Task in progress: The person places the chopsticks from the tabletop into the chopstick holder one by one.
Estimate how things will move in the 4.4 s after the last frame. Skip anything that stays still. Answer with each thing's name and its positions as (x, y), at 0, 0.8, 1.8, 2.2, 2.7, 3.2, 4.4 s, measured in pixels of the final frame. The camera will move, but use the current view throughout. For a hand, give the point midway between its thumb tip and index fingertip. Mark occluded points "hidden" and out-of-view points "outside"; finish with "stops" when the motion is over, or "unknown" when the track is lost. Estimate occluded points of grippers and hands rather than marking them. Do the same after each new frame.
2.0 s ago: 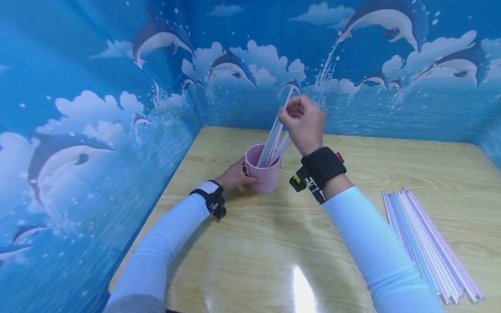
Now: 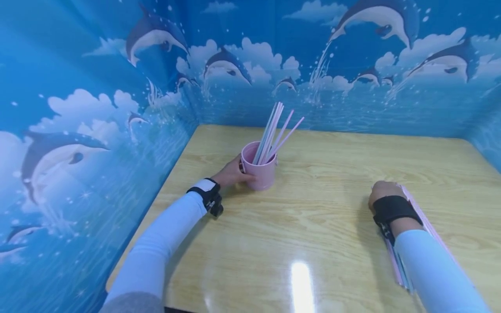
pink straw: (392, 256) (381, 146) (268, 134) (281, 134) stops
light blue straw: hidden (390, 236) (390, 236) (390, 236) (390, 236) hidden (270, 139)
right hand: (377, 202) (377, 129) (270, 129) (319, 127) (381, 205) unknown

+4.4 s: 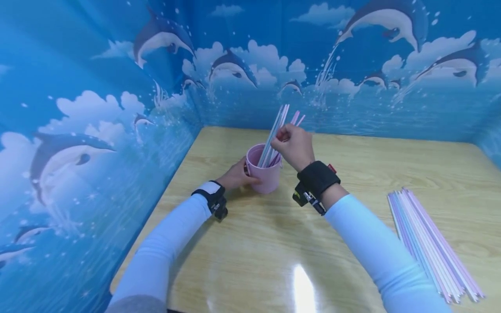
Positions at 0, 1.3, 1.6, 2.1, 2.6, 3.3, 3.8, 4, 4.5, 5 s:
pale mint straw: hidden hidden hidden (360, 129) (284, 116) hidden hidden hidden hidden hidden
purple straw: hidden hidden hidden hidden hidden hidden hidden hidden (395, 231) (350, 107)

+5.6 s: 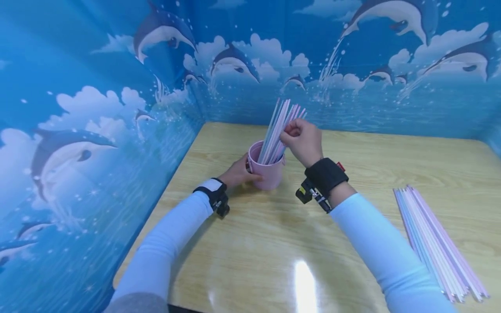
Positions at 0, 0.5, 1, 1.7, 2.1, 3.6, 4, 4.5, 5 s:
purple straw: hidden hidden (410, 244) (397, 221) (361, 105) (289, 136) (289, 136) (289, 136) hidden
blue straw: hidden hidden hidden hidden (409, 248) (414, 255) (398, 210) (375, 146) (318, 99)
right hand: (284, 132) (364, 172) (396, 204) (381, 188) (365, 91) (389, 205) (380, 196) (375, 119) (339, 68)

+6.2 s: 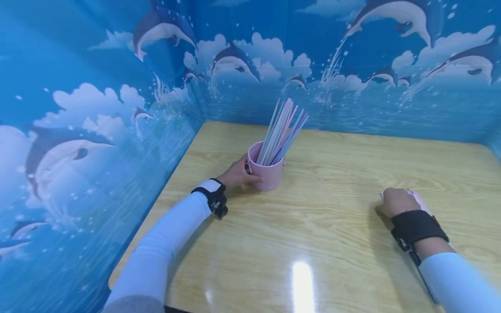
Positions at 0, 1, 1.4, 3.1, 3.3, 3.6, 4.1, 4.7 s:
blue straw: (409, 248) (357, 111) (290, 126) hidden hidden hidden hidden hidden
pale mint straw: hidden hidden hidden (410, 245) (402, 214) (379, 128) (295, 100) (283, 142)
right hand: (382, 208) (364, 87) (295, 100) (393, 206) (388, 185) (381, 112) (302, 84) (289, 141)

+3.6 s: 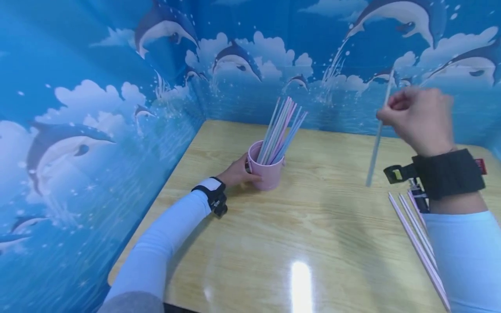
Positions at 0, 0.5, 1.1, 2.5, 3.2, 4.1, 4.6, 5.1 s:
pale mint straw: (380, 128) (297, 99) (284, 141) hidden hidden hidden hidden hidden
pale pink straw: (419, 250) hidden hidden hidden (366, 128) (280, 132) hidden hidden
white straw: hidden hidden hidden hidden (415, 247) (415, 247) (416, 258) (416, 270)
right hand: (382, 113) (304, 83) (290, 141) (391, 208) (378, 96) (289, 112) (310, 131) (381, 206)

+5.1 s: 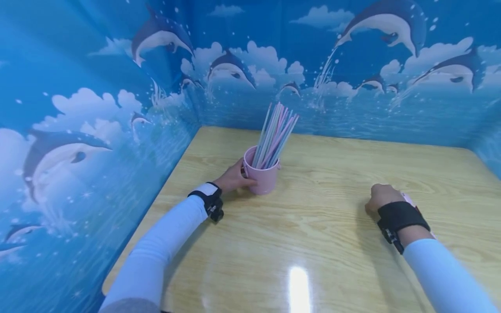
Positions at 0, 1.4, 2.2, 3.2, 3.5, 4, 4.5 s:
white straw: (406, 265) (284, 103) (274, 144) hidden hidden hidden hidden
pinkish white straw: hidden hidden (419, 246) hidden hidden (351, 140) (272, 131)
right hand: (372, 206) (294, 72) (286, 134) (388, 210) (381, 203) (351, 111) (283, 112)

